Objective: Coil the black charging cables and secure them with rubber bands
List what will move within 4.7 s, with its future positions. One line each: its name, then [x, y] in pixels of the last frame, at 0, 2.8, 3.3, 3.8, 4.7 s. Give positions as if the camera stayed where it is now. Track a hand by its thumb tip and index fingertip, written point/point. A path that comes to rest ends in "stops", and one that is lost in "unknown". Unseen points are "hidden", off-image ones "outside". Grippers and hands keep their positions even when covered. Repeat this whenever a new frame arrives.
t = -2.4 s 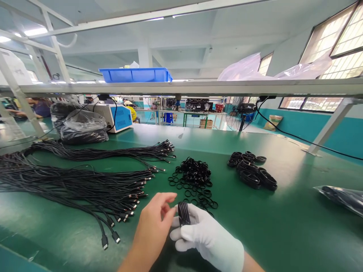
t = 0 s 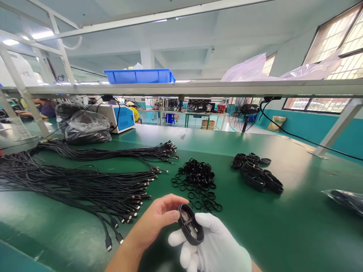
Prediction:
black charging cable: [191, 224] [253, 177] stops
right hand: [196, 220]/[176, 243] [200, 211]/[198, 194] [199, 210]/[199, 195] [193, 213]/[195, 199] [197, 210]/[193, 196]

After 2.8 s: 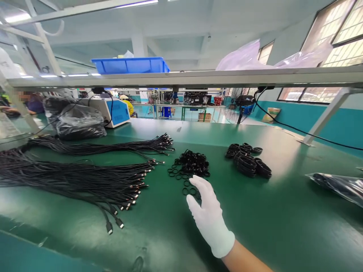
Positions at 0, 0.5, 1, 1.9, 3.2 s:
black charging cable: hidden hidden hidden [104, 178] [175, 223]
right hand: [192, 195]/[191, 180] [191, 195]/[192, 181] [186, 197]/[188, 186] [189, 195]/[186, 183] [179, 239]/[168, 243]

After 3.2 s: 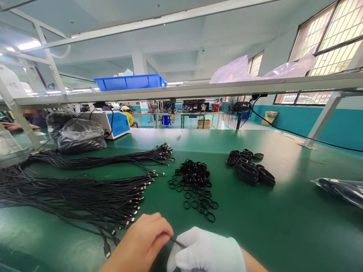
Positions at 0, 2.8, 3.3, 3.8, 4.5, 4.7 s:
black charging cable: [178, 243] [197, 232] [200, 218] [197, 232] [192, 241] [188, 257]
left hand: [165, 231]/[170, 239] [184, 216]/[185, 224] unknown
right hand: [182, 261]/[172, 265] [198, 246]/[172, 243] [196, 210]/[190, 210] unknown

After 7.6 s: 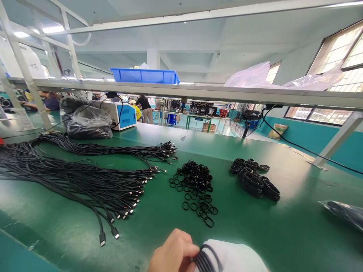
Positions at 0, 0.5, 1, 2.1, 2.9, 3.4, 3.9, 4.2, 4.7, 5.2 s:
black charging cable: [205, 260] [210, 264] [193, 256] [187, 246] [184, 241] [188, 241] [190, 239] [222, 201] [210, 206] [199, 213]
black rubber band: hidden hidden hidden hidden hidden hidden hidden hidden [189, 209] [188, 219]

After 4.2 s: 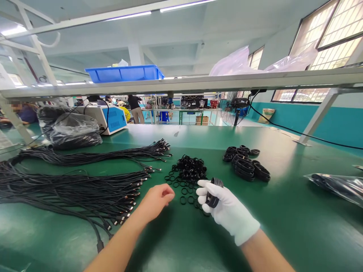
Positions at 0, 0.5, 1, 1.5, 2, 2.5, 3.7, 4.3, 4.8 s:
black charging cable: [214, 193] [203, 200] [193, 208] [193, 214] [180, 221] [185, 211] [192, 221] [179, 216] [178, 221]
black rubber band: hidden [184, 206] [182, 216] [178, 219] [177, 217] [176, 216] hidden hidden hidden
left hand: [175, 196]/[176, 200] [183, 201]/[180, 208] [180, 215]/[177, 225] [171, 229]/[178, 217] unknown
right hand: [203, 185]/[200, 184] [190, 201]/[192, 191] [187, 214]/[188, 208] [185, 230]/[177, 203] [174, 239]/[182, 193] [178, 237]/[176, 213] [189, 240]/[176, 209] [184, 197]/[166, 220] [175, 224]/[168, 216]

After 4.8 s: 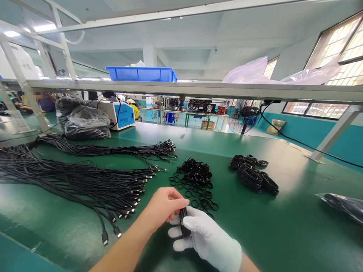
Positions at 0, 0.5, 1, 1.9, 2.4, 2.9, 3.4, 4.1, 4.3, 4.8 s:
black charging cable: [184, 221] [185, 213] [185, 215] [181, 218] [189, 218] [185, 219] [187, 214] [188, 225] [187, 219] [182, 213]
black rubber band: hidden hidden hidden hidden [189, 215] [186, 225] [187, 217] [188, 221] [186, 217] [182, 213]
left hand: [189, 201]/[184, 203] [188, 214]/[182, 218] [180, 207]/[179, 219] [172, 206]/[182, 206] [172, 198]/[175, 198] [172, 206]/[185, 202] [174, 205]/[178, 209] [178, 208]/[184, 196] [179, 209]/[182, 202] [177, 207]/[178, 200]
right hand: [183, 223]/[174, 215] [178, 230]/[174, 212] [180, 228]/[176, 213] [177, 232]/[171, 215] [195, 226]/[178, 208] [181, 249]/[178, 223] [184, 230]/[176, 210] [198, 221]/[172, 225] [192, 217]/[173, 223] [182, 223]/[175, 209]

